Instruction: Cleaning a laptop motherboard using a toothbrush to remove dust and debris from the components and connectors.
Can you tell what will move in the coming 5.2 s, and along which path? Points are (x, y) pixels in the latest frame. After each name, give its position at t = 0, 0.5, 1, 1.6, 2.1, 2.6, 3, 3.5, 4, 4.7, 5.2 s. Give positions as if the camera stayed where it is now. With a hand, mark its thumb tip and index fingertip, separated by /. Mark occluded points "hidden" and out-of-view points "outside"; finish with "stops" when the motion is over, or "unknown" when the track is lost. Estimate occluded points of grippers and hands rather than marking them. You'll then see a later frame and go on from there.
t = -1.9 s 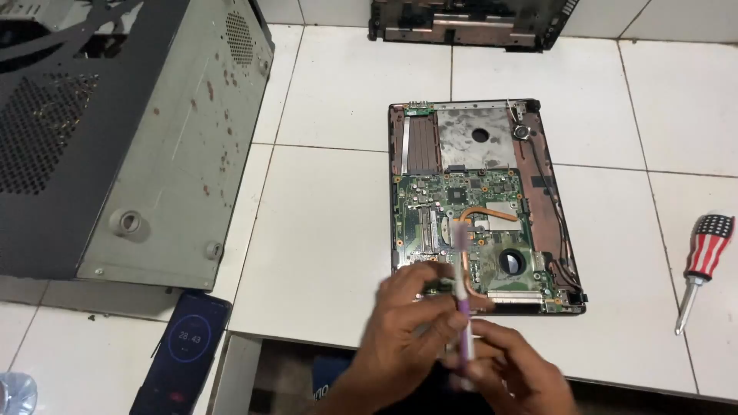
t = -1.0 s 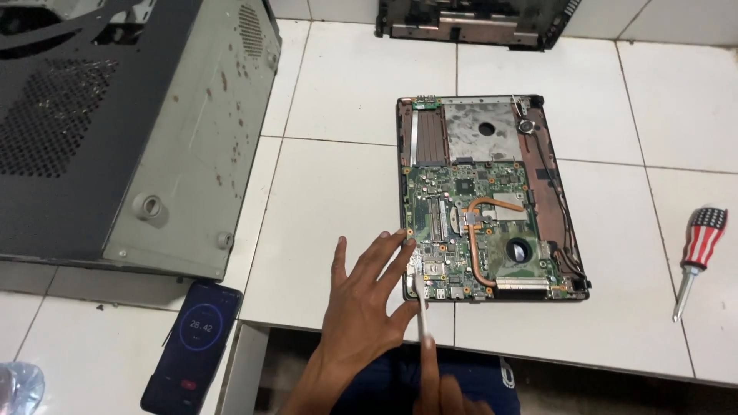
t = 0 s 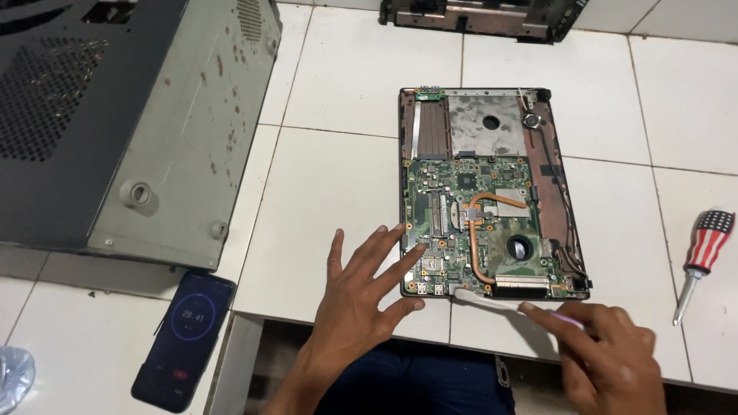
white and purple toothbrush: (525, 308) (515, 296) (495, 339) (507, 273) (542, 271) (567, 231) (577, 224) (555, 223) (555, 237) (518, 217) (460, 218)
right hand: (572, 348)/(532, 310) (554, 327)/(517, 292) (511, 383)/(500, 342) (560, 313)/(512, 269) (576, 286)/(543, 264) (604, 261)/(577, 230) (601, 259)/(588, 221) (561, 253)/(559, 226) (569, 264)/(564, 235) (518, 261)/(519, 218) (452, 256)/(459, 218)

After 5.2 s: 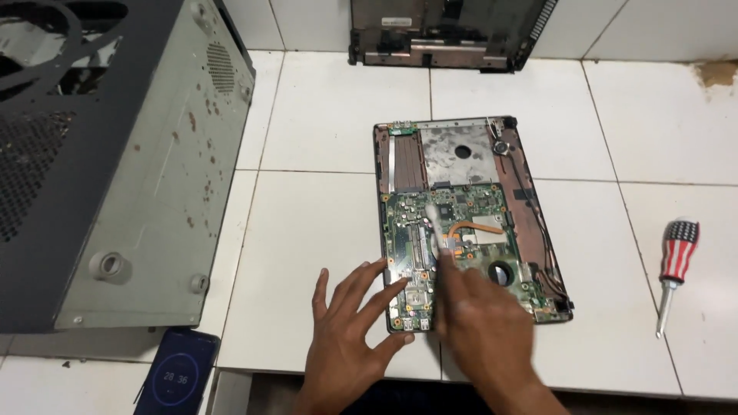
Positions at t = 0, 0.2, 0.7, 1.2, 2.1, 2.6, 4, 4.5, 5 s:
white and purple toothbrush: (443, 251) (431, 235) (429, 318) (506, 290) (508, 279) (482, 302) (517, 350) (506, 351) (569, 331)
opened laptop with exposed motherboard: (466, 221) (466, 221) (464, 219) (461, 215) (474, 206) (467, 235) (469, 242) stops
left hand: (415, 332)/(407, 282) (416, 334)/(406, 284) (382, 180)/(420, 150) (360, 148)/(362, 141) (456, 303)/(451, 271) (448, 340)/(425, 299) (466, 326)/(455, 272) stops
right hand: (439, 291)/(441, 252) (431, 271)/(429, 236) (440, 338)/(442, 311) (522, 320)/(508, 291) (521, 319)/(513, 276) (497, 354)/(486, 301) (547, 383)/(518, 347) (546, 386)/(505, 349) (589, 375)/(573, 337)

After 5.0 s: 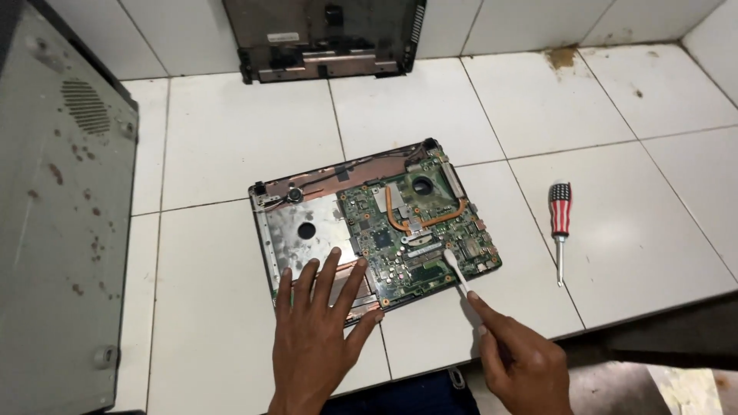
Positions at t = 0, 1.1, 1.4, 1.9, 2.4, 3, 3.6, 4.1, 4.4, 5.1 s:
white and purple toothbrush: (470, 294) (482, 298) (493, 302) (546, 260) (515, 276) (528, 277) (453, 295) (455, 295) (377, 325) (325, 328)
opened laptop with exposed motherboard: (374, 231) (374, 231) (374, 231) (374, 231) (374, 231) (374, 231) (374, 231) (374, 231) (374, 231) (378, 203)
left hand: (380, 310)/(363, 261) (382, 311)/(362, 260) (381, 312)/(359, 264) (383, 317)/(358, 268) (386, 311)/(362, 267) (386, 312)/(362, 267) (385, 313)/(361, 269) (365, 321)/(330, 279) (316, 342)/(288, 309) (244, 273)/(285, 216)
right hand: (492, 329)/(474, 299) (494, 336)/(480, 297) (514, 340)/(499, 302) (573, 268)/(552, 253) (540, 285)/(521, 276) (546, 287)/(535, 271) (478, 309)/(457, 293) (489, 306)/(462, 289) (406, 333)/(382, 321) (350, 348)/(329, 326)

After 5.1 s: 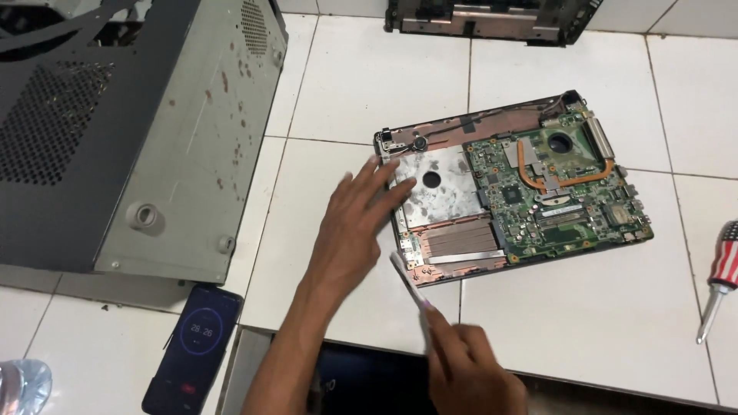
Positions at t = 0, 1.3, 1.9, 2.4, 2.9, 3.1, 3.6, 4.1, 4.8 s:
white and purple toothbrush: (423, 303) (541, 323) (606, 332) (471, 307) (479, 314) (467, 321) (613, 336) (633, 337) (656, 340)
opened laptop with exposed motherboard: (507, 190) (484, 193) (493, 193) stops
left hand: (354, 226)/(410, 182) (424, 286)/(424, 268) (420, 297)/(423, 266) (410, 300)/(411, 279) (409, 298)/(403, 286) (410, 299)/(403, 283) (417, 302)/(419, 269) (419, 300)/(418, 276) (421, 298)/(417, 276)
right hand: (445, 331)/(429, 302) (558, 347)/(548, 316) (618, 346)/(624, 328) (485, 323)/(485, 306) (493, 335)/(489, 321) (479, 339)/(478, 327) (627, 357)/(632, 342) (646, 354)/(649, 340) (682, 364)/(675, 353)

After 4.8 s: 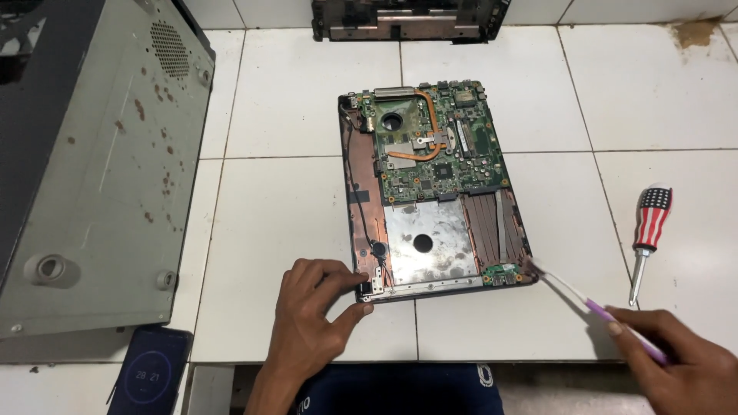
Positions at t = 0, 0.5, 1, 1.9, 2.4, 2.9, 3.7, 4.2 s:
white and purple toothbrush: (593, 305) (554, 315) (521, 223) (542, 171) (533, 161) (522, 128) (533, 176) (510, 165)
right hand: (616, 324)/(610, 315) (576, 335)/(572, 324) (535, 239)/(535, 229) (547, 176)/(561, 167) (542, 167)/(548, 162) (527, 132)/(536, 125) (545, 179)/(543, 176) (521, 170)/(524, 165)

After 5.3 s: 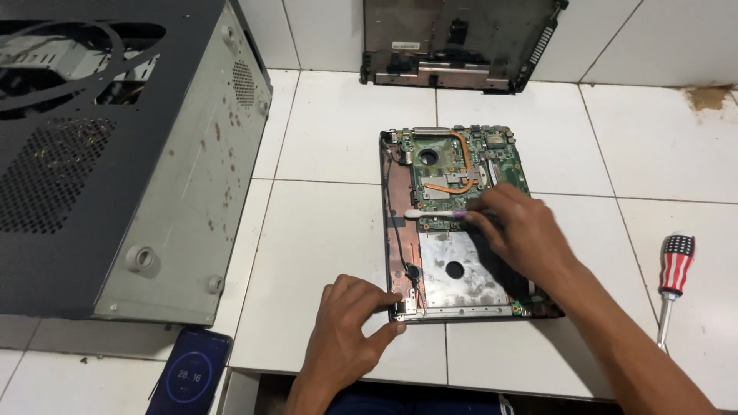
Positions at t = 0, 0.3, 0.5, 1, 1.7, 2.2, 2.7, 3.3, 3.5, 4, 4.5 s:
white and purple toothbrush: (460, 214) (537, 282) (572, 365) (591, 296) (527, 303) (507, 307) (542, 307) (480, 302) (488, 307) (489, 318) (480, 306)
opened laptop with exposed motherboard: (465, 220) (479, 255) (485, 270) (478, 240) (463, 250) stops
left hand: (402, 325)/(399, 303) (487, 412)/(475, 382) (412, 312)/(434, 304) (371, 323)/(389, 294) (380, 345)/(387, 331) (386, 350)/(370, 299) (375, 299)/(358, 259) (384, 265)/(376, 222) stops
right hand: (466, 219)/(469, 212) (551, 295)/(550, 277) (569, 388)/(588, 345) (603, 325)/(612, 293) (552, 316)/(544, 299) (526, 318)/(520, 303) (569, 321)/(561, 301) (494, 339)/(487, 305) (506, 349)/(496, 308) (510, 355)/(496, 319) (500, 338)/(487, 306)

